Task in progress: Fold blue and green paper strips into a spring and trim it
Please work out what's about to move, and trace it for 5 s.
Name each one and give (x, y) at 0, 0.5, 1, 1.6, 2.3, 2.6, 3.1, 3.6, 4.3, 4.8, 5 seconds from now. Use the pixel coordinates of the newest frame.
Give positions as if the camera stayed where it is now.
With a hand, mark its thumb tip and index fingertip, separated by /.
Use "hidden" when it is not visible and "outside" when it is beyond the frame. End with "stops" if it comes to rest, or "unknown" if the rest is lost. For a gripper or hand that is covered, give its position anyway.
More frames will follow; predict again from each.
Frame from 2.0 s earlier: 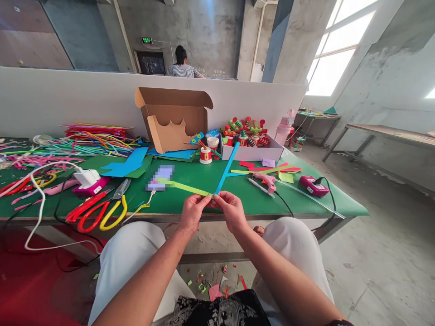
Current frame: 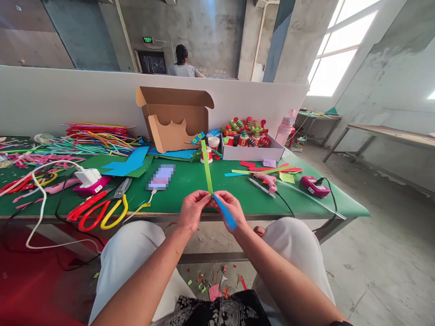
right hand: (214, 195)/(216, 196) (214, 196)/(215, 196) (215, 194)/(217, 196) (213, 196)/(216, 198) (211, 197)/(215, 200) (213, 194)/(215, 197) (232, 185)/(223, 193) (215, 196)/(214, 196) (213, 195)/(214, 197) (214, 195)/(213, 194) (217, 192)/(215, 192)

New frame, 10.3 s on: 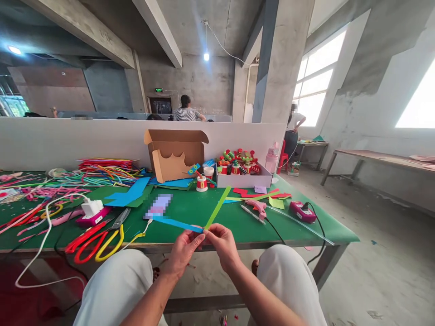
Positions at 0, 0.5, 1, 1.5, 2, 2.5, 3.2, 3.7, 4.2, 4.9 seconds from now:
blue and green paper strips: (205, 229) (204, 231) (202, 229) (192, 223) (216, 207) (240, 196) (236, 196) (241, 198) stops
blue paper figure with eyes: (194, 168) (194, 168) (194, 168) (194, 168) (194, 168) (194, 168) (205, 169) (207, 170) (210, 170) (196, 167)
left hand: (207, 233)/(204, 232) (207, 232)/(205, 235) (205, 230)/(201, 235) (195, 223)/(192, 226) (220, 210)/(219, 214) (191, 167)/(187, 167) (202, 170)/(205, 169) unknown
right hand: (203, 230)/(207, 234) (204, 230)/(204, 234) (208, 223)/(208, 228) (241, 204)/(242, 205) (215, 206)/(215, 213) (240, 194)/(239, 199) (237, 191)/(235, 199) (241, 193)/(237, 201) (240, 195)/(235, 201) (238, 195)/(234, 203)

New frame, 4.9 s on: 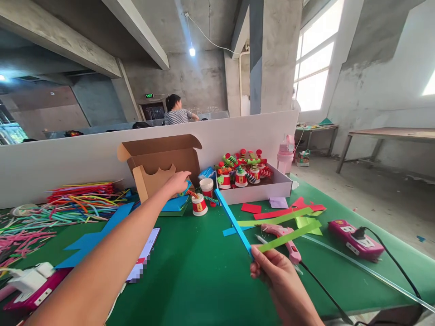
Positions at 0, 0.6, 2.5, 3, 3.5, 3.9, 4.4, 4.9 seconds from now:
blue and green paper strips: (253, 251) (204, 238) (164, 255) (161, 255) (153, 244) (157, 249) (167, 251) (166, 252)
blue paper figure with eyes: (186, 187) (171, 192) (207, 181) (195, 183) (193, 175) (206, 180) stops
left hand: (186, 184)/(192, 175) (207, 248)/(211, 235) (167, 251)/(173, 256) (163, 250)/(170, 254) (153, 240)/(161, 245) (158, 244)/(167, 248) (170, 247)/(177, 252) (169, 247)/(175, 251)
right hand: (252, 245)/(247, 252) (202, 239)/(207, 237) (199, 188)/(200, 189) (202, 183)/(204, 181) (186, 197)/(176, 195) (206, 187)/(199, 181) (209, 189)/(203, 183) (205, 188)/(200, 178)

